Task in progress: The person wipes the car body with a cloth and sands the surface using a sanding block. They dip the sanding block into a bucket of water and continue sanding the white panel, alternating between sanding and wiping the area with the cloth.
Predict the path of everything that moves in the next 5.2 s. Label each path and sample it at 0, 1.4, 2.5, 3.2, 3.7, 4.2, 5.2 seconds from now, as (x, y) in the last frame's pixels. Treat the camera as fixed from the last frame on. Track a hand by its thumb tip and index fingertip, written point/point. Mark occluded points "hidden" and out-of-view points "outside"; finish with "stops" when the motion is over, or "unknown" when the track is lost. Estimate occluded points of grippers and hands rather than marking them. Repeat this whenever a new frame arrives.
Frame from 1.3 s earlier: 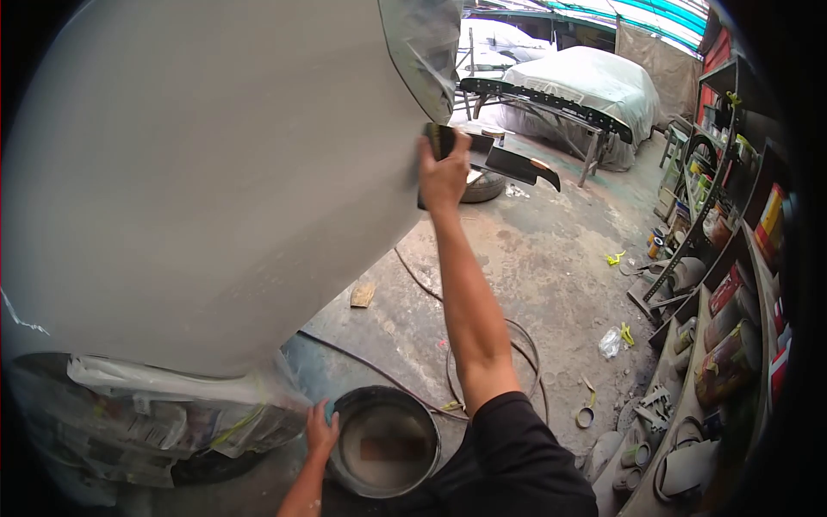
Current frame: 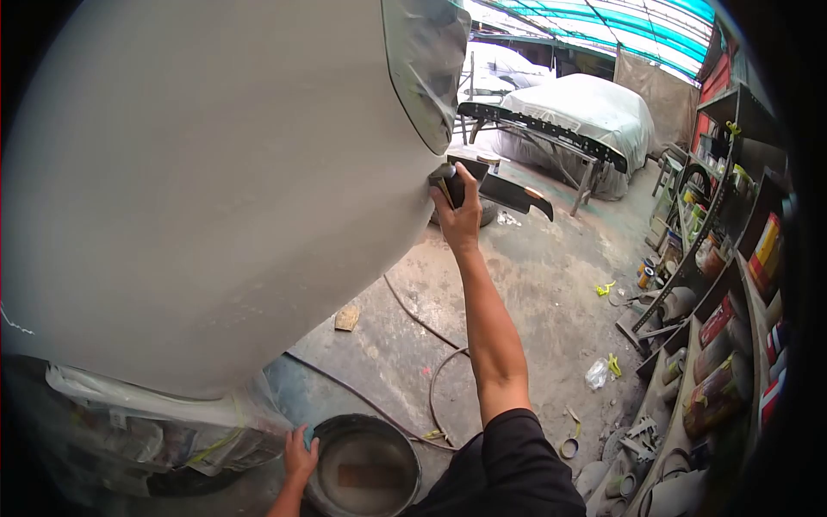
black sanding block with sandpaper: (447, 189) (254, 255) (239, 284) (193, 289) (164, 284) (192, 275) (306, 232)
right hand: (429, 184)/(452, 157) (245, 261)/(229, 236) (257, 283)/(216, 275) (207, 290)/(170, 276) (190, 284)/(146, 268) (214, 274)/(169, 262) (296, 248)/(270, 222)

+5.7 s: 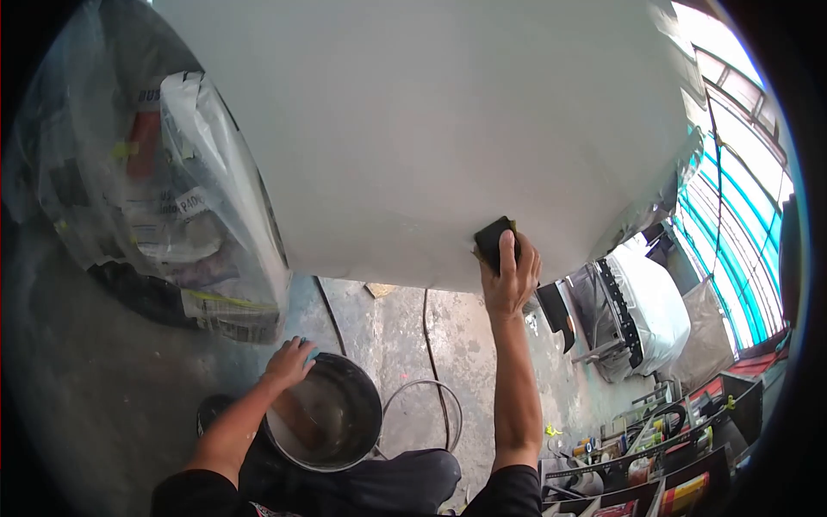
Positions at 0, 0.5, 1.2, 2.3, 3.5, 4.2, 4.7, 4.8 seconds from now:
black sanding block with sandpaper: (499, 248) (433, 223) (502, 218) (556, 254) (551, 256) (453, 191) (458, 189) (511, 224)
small blue cloth: (311, 352) (311, 352) (314, 355) (314, 353) (296, 347) (277, 353) stops
left hand: (312, 363)/(313, 346) (315, 363)/(315, 345) (315, 364)/(315, 344) (316, 363)/(316, 343) (293, 354)/(297, 336) (279, 360)/(279, 344) stops
right hand: (474, 239)/(492, 221) (425, 220)/(423, 199) (496, 220)/(516, 199) (549, 248)/(574, 245) (528, 243)/(563, 235) (451, 200)/(455, 172) (461, 199)/(466, 172) (498, 224)/(514, 205)

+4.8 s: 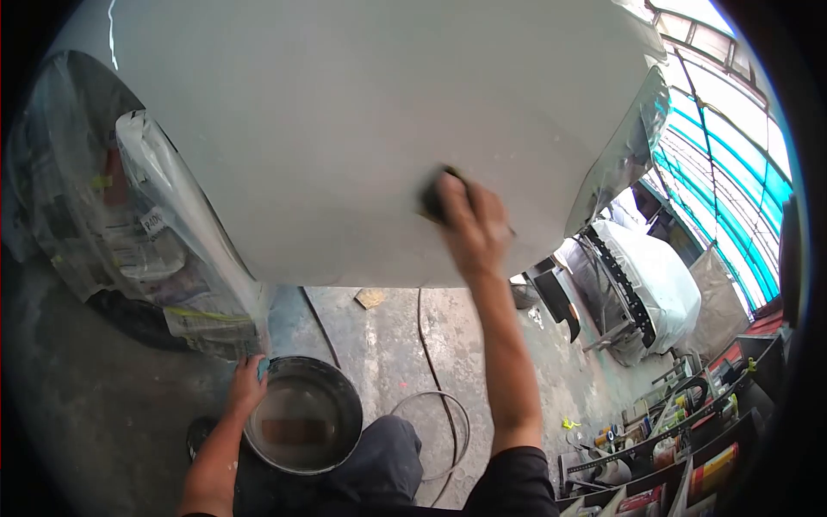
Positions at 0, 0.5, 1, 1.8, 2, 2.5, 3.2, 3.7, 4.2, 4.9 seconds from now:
black sanding block with sandpaper: (452, 200) (483, 222) (470, 231) (413, 231) (312, 194) (290, 138) (474, 210) (536, 234) (552, 250) (490, 222)
right hand: (441, 204)/(447, 179) (457, 215)/(468, 189) (443, 220)/(451, 197) (399, 223)/(380, 204) (317, 194)/(286, 167) (297, 154)/(283, 112) (459, 206)/(483, 187) (521, 223)/(552, 220) (552, 229)/(570, 238) (491, 219)/(522, 212)

